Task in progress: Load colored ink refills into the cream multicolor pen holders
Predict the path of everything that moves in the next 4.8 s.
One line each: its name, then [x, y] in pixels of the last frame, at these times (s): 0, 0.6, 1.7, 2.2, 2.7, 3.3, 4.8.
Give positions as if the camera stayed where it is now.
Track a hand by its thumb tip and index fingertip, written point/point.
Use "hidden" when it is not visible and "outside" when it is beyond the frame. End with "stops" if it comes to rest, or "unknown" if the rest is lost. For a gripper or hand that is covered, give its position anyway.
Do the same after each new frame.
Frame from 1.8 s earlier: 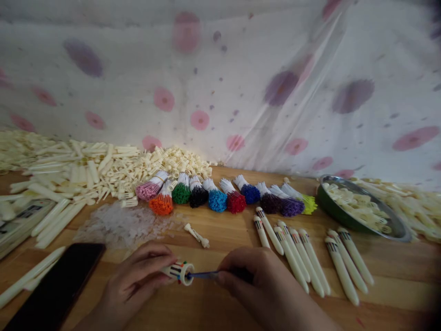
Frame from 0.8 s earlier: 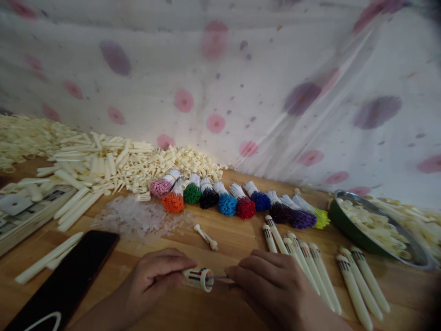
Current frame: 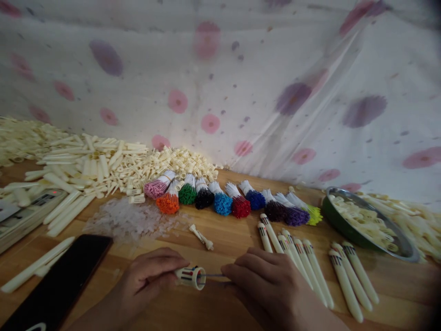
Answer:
cream multicolor pen barrel: [186, 275] [185, 278] [179, 252] [180, 250] [180, 250] hidden [182, 252]
blue tweezers: [223, 279] [223, 281] [236, 233] [239, 241] stops
bundle of dark brown refills: [274, 208] [274, 208] [274, 208] [274, 208] [274, 208] [274, 208] [278, 219]
left hand: [175, 275]/[189, 264] [178, 277]/[191, 268] [175, 255]/[184, 244] stops
right hand: [232, 278]/[228, 284] [232, 281]/[223, 283] [241, 230]/[242, 234] [274, 204]/[273, 209] [279, 200]/[282, 198] [279, 205]/[283, 200] [286, 217]/[299, 224]

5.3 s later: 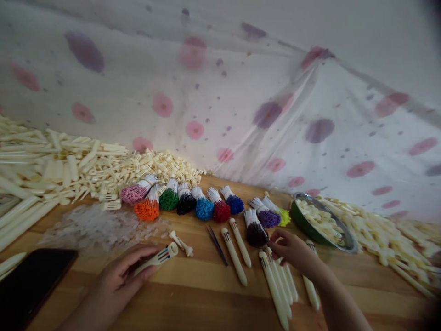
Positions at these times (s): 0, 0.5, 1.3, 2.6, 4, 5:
cream multicolor pen barrel: [158, 258] [158, 260] [157, 267] [167, 279] [164, 276] [156, 276]
blue tweezers: [218, 246] [218, 246] [218, 246] [218, 246] [214, 239] [200, 280]
brown-tipped ink refill: [265, 239] [271, 239] [208, 251] [199, 273] hidden hidden
left hand: [157, 262]/[158, 251] [158, 263]/[160, 252] [156, 275]/[163, 257] [164, 285]/[181, 270] [164, 285]/[174, 269] [153, 278]/[163, 266]
right hand: [268, 244]/[273, 247] [270, 249]/[274, 259] [231, 253]/[222, 257] [220, 265]/[213, 277] [217, 250]/[220, 245] [210, 280]/[202, 282]

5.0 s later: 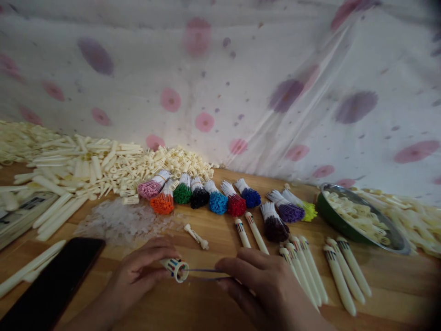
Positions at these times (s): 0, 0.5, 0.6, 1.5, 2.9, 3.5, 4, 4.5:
cream multicolor pen barrel: [172, 267] [172, 265] [172, 265] [175, 269] [173, 251] stops
blue tweezers: [214, 274] [210, 281] [209, 281] [211, 282] [223, 237] stops
bundle of dark brown refills: [274, 225] [274, 225] [274, 225] [274, 225] [270, 211] [266, 207] stops
left hand: [169, 269]/[178, 258] [168, 266]/[177, 254] [169, 267]/[178, 255] [170, 271]/[181, 257] [174, 260]/[174, 244] [173, 259]/[175, 243] [174, 262]/[177, 247] [173, 261]/[177, 247]
right hand: [224, 275]/[216, 276] [217, 283]/[209, 284] [216, 282]/[209, 285] [222, 282]/[220, 295] [254, 222]/[263, 236] [295, 201]/[293, 209] [287, 200]/[290, 197] [284, 196]/[287, 193]

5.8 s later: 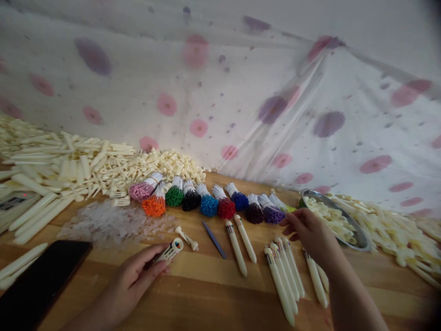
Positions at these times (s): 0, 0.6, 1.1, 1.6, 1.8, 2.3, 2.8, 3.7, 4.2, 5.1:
cream multicolor pen barrel: [167, 255] [168, 260] [170, 266] [170, 266] [168, 265] [166, 261] [159, 252] [161, 253] [161, 253] [170, 273]
blue tweezers: [214, 240] [214, 240] [214, 240] [214, 240] [214, 240] [213, 226] [199, 243] [196, 247] [195, 252] [190, 263]
purple-tipped ink refill: [263, 220] [202, 250] [192, 258] [187, 260] [184, 259] [182, 254] [176, 245] [177, 246] [178, 248] hidden
left hand: [164, 261]/[171, 248] [164, 266]/[173, 252] [169, 272]/[181, 258] [169, 273]/[181, 260] [166, 273]/[178, 258] [163, 268]/[171, 253] [157, 259]/[165, 243] [159, 260]/[165, 245] [160, 260]/[166, 245] [161, 277]/[180, 262]

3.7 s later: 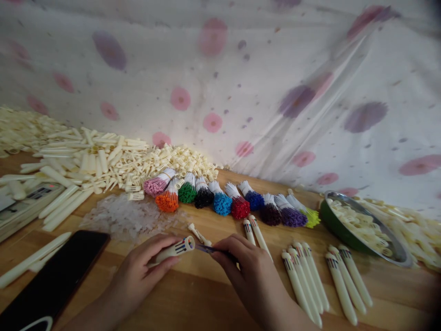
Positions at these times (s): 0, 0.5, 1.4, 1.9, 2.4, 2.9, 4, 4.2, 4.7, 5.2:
cream multicolor pen barrel: [175, 249] [176, 250] [185, 271] [179, 251] [179, 247] [181, 248] [181, 251] [183, 257] stops
blue tweezers: [217, 251] [215, 255] [211, 267] [229, 228] [229, 244] stops
yellow-tipped ink refill: hidden hidden hidden hidden hidden hidden [315, 228] [237, 254] [218, 252] [220, 255]
left hand: [173, 257]/[180, 242] [174, 256]/[181, 242] [177, 274]/[195, 261] [174, 255]/[187, 243] [173, 252]/[180, 240] [175, 256]/[182, 245] [177, 257]/[184, 246] [179, 266]/[185, 249] [173, 261]/[186, 249] [172, 261]/[186, 246]
right hand: [217, 250]/[212, 256] [214, 253]/[210, 260] [222, 267]/[210, 272] [230, 226]/[231, 231] [234, 220]/[239, 225] [313, 215]/[318, 219] [323, 234]/[322, 246] [259, 257]/[272, 273] [243, 252]/[251, 268] [244, 255]/[253, 273]

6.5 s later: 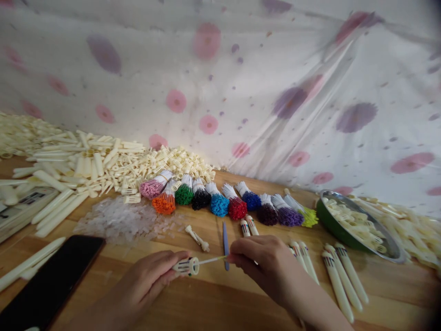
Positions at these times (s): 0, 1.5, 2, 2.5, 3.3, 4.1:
cream multicolor pen barrel: [181, 268] [178, 259] [173, 250] [173, 249] [174, 252] [179, 262]
blue tweezers: [225, 246] [225, 246] [232, 227] [220, 243] [216, 248] [211, 259]
yellow-tipped ink refill: [212, 260] [201, 257] [194, 238] [194, 238] [195, 240] hidden
left hand: [175, 273]/[193, 256] [174, 266]/[185, 250] [169, 256]/[179, 242] [170, 254]/[179, 240] [170, 257]/[180, 242] [170, 268]/[181, 255]
right hand: [229, 256]/[234, 268] [225, 237]/[233, 238] [234, 227]/[230, 229] [219, 247]/[218, 253] [217, 250]/[217, 258] [217, 259]/[218, 271]

